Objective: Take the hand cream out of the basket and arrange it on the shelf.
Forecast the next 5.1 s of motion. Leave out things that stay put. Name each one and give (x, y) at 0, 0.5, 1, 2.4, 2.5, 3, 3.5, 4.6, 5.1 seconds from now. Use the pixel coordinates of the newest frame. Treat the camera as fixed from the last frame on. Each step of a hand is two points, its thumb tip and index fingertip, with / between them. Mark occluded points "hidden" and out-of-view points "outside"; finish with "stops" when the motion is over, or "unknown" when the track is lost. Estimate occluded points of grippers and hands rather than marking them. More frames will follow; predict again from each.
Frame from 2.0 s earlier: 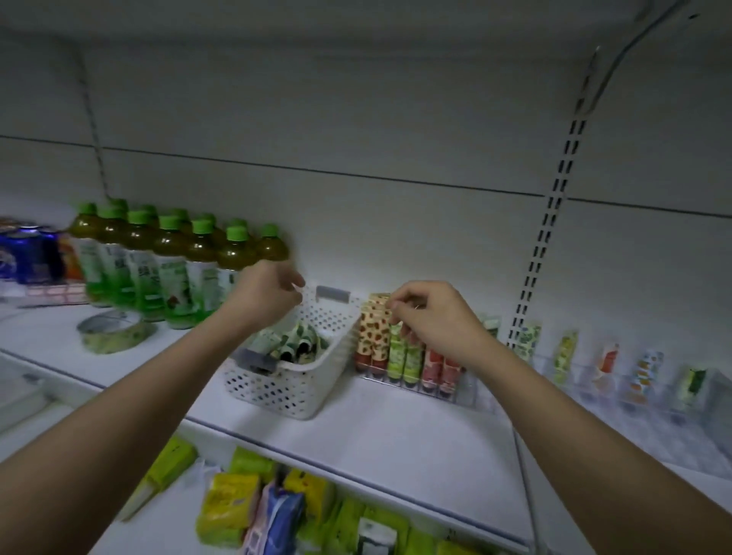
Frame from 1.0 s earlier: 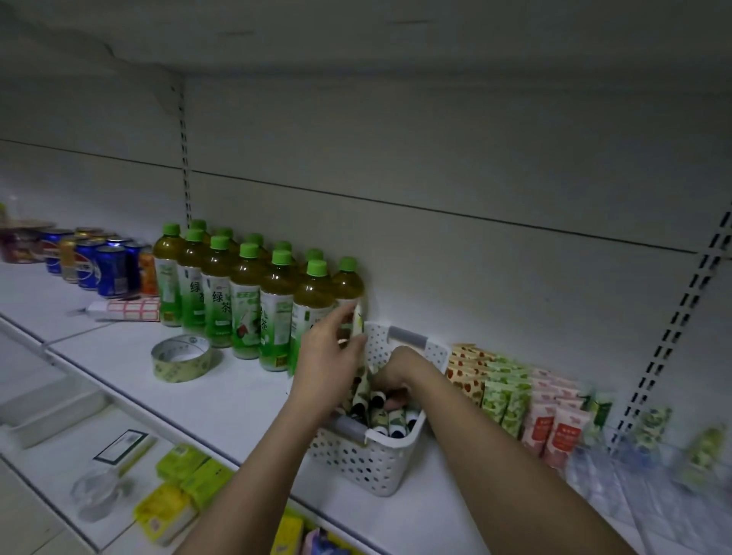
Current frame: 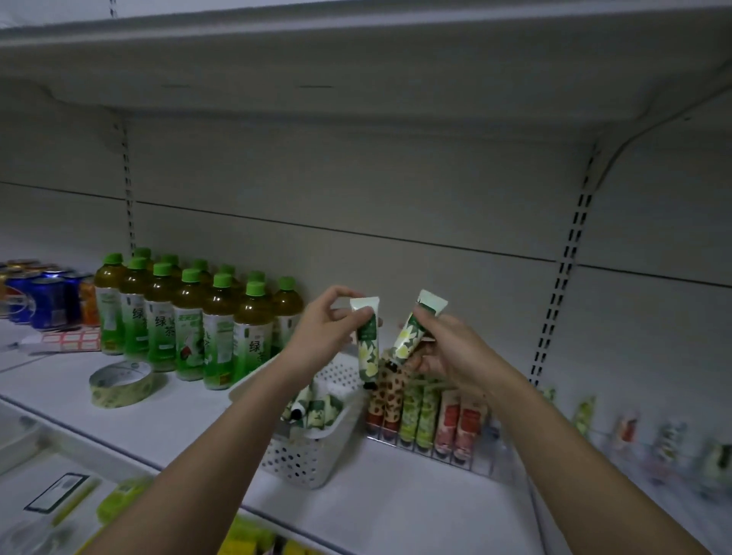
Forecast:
green floral hand cream tube: (367, 341) (477, 342) (507, 359) (506, 388) (507, 397) (499, 403) (493, 415) (490, 406) (490, 406)
green floral hand cream tube: (413, 330) (534, 351) (535, 389) (522, 411) stops
left hand: (370, 308)/(364, 298) (464, 316)/(462, 308) (500, 335)/(502, 328) (501, 361)/(502, 355) (504, 363)/(503, 358) (496, 367)/(496, 361) (490, 380)/(492, 380) (312, 397)/(307, 394) (289, 377)/(288, 375)
right hand: (409, 310)/(398, 324) (544, 323)/(541, 318) (542, 361)/(537, 357) (545, 453)/(536, 442) (552, 497)/(543, 475) outside/(546, 507) outside/(547, 508) (355, 358)/(349, 361) (346, 353)/(340, 358)

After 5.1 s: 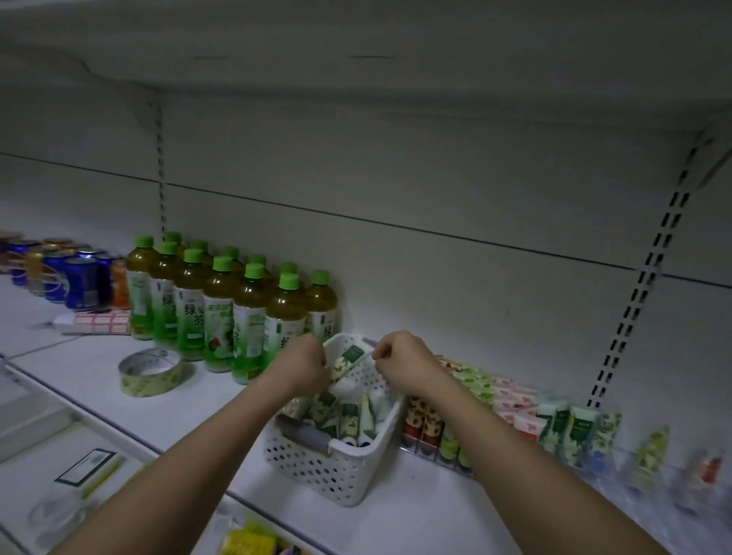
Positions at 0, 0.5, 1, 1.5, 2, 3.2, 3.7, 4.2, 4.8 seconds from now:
green floral hand cream tube: (345, 363) (324, 324) (322, 328) (318, 327) (423, 316) (571, 422) (560, 438) stops
green floral hand cream tube: hidden hidden (364, 430) (357, 378) (476, 325) (628, 431) (610, 429) (604, 431) (588, 445)
left hand: (322, 379)/(321, 378) (340, 369)/(329, 342) (341, 370)/(332, 338) (336, 343)/(330, 334) (429, 308)/(423, 294) (583, 388)/(578, 386) (571, 400)/(569, 401) (610, 428)/(614, 425) outside/(582, 548)
right hand: (383, 358)/(376, 362) (371, 398)/(355, 389) (361, 411)/(356, 403) (359, 343)/(352, 347) (490, 284)/(475, 290) (648, 400)/(644, 404) (629, 402)/(623, 402) (617, 401)/(612, 402) (605, 415)/(595, 416)

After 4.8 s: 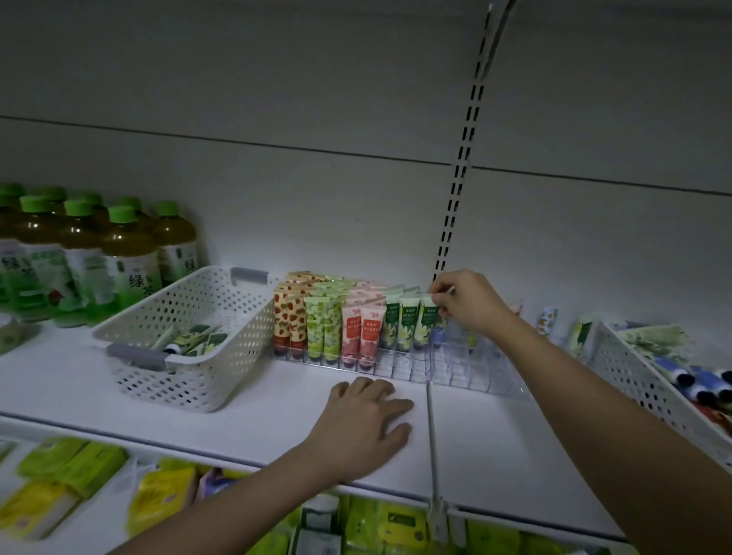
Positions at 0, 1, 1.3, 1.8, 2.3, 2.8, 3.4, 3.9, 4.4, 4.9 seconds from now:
green floral hand cream tube: hidden hidden hidden (197, 275) (135, 242) (116, 241) (172, 230) (334, 251) (401, 296) (393, 316)
green floral hand cream tube: hidden hidden hidden hidden hidden (191, 326) (241, 242) (416, 249) (457, 296) (437, 305)
left hand: (408, 422)/(412, 396) (218, 296)/(225, 283) (193, 323)/(195, 314) (187, 296)/(182, 294) (147, 270)/(126, 243) (132, 267)/(106, 242) (206, 253)/(167, 205) (352, 249)/(338, 229) (398, 258)/(400, 266) (407, 282)/(407, 280)
right hand: (436, 295)/(430, 298) (281, 262)/(275, 264) (241, 265)/(228, 269) (244, 283)/(225, 287) (203, 343)/(222, 320) (173, 319)/(174, 308) (228, 227)/(235, 211) (420, 222)/(416, 228) (463, 273)/(463, 269) (447, 284)/(447, 279)

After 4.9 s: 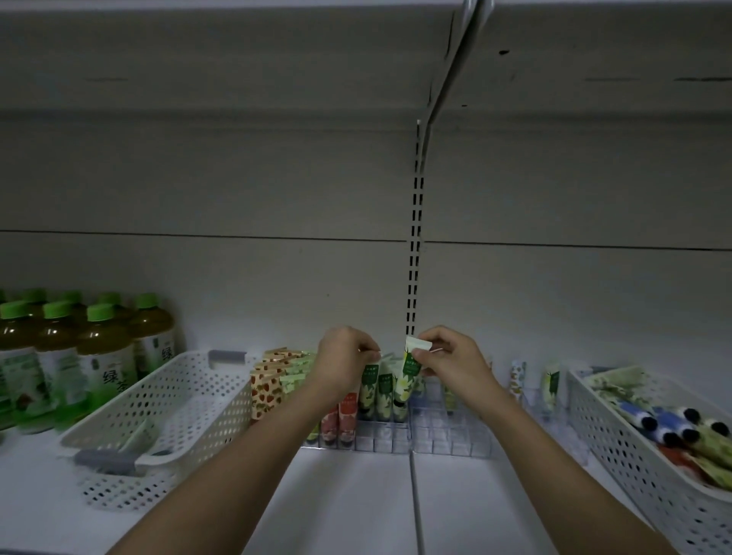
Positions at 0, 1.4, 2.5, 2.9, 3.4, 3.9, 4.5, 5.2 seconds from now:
green floral hand cream tube: (408, 372) (387, 389) (386, 398) stops
green floral hand cream tube: hidden hidden hidden hidden (200, 358) (204, 343) (227, 324) (390, 323)
green floral hand cream tube: hidden hidden hidden hidden hidden hidden (184, 352) (311, 350)
left hand: (378, 351)/(379, 349) (351, 344)/(359, 341) (127, 384)/(141, 362) (127, 379)/(142, 363) (148, 403)/(161, 389) (162, 443)/(158, 434) (189, 332)/(207, 316) (321, 323)/(321, 318)
right hand: (414, 351)/(414, 346) (392, 365)/(390, 362) (145, 457)/(134, 444) (146, 463)/(140, 438) (200, 347)/(196, 341) (209, 329)/(202, 320) (226, 295)/(211, 290) (386, 290)/(384, 296)

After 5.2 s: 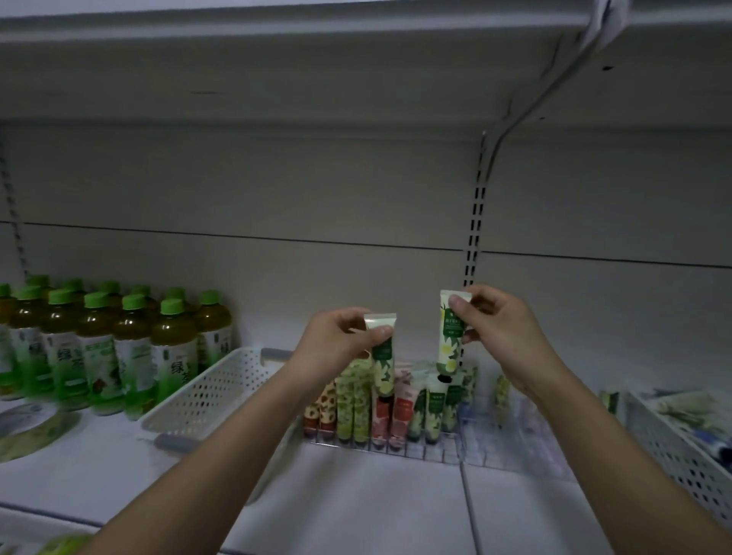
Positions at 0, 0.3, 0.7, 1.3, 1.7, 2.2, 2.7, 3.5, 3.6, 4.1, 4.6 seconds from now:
green floral hand cream tube: (452, 332) (469, 358) (475, 380) (459, 399) (453, 413) stops
green floral hand cream tube: (382, 355) (414, 377) (432, 399) (420, 404) (420, 406) (418, 407) (417, 415) stops
left hand: (388, 328)/(387, 324) (417, 353)/(415, 344) (432, 373)/(431, 363) (421, 376)/(420, 365) (422, 378)/(421, 365) (421, 380)/(419, 368) (421, 394)/(418, 377) (366, 370)/(368, 351) (322, 360)/(327, 344) (240, 409)/(243, 395) (238, 388)/(243, 375)
right hand: (452, 299)/(449, 305) (473, 328)/(471, 327) (487, 352)/(481, 351) (464, 372)/(459, 371) (456, 390)/(447, 385) (460, 434)/(451, 435) (431, 510)/(419, 483) (410, 455)/(397, 449) (386, 427)/(374, 423) (267, 364)/(253, 364) (257, 390)/(259, 383)

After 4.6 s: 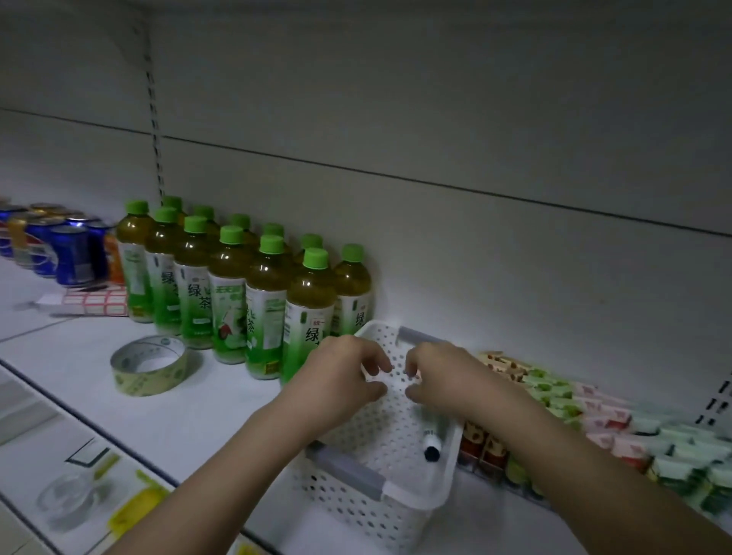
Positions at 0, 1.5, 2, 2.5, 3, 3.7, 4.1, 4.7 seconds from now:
green floral hand cream tube: (431, 433) (481, 343) (547, 365) outside outside outside outside outside
green floral hand cream tube: hidden hidden (421, 424) (564, 390) outside outside outside outside
left hand: (389, 383)/(395, 365) (358, 497)/(376, 507) (424, 388)/(412, 388) (567, 318)/(547, 335) outside outside outside (715, 484)/(730, 478)
right hand: (406, 387)/(404, 375) (446, 341)/(439, 315) (495, 350)/(486, 324) (658, 330)/(632, 351) outside outside outside outside

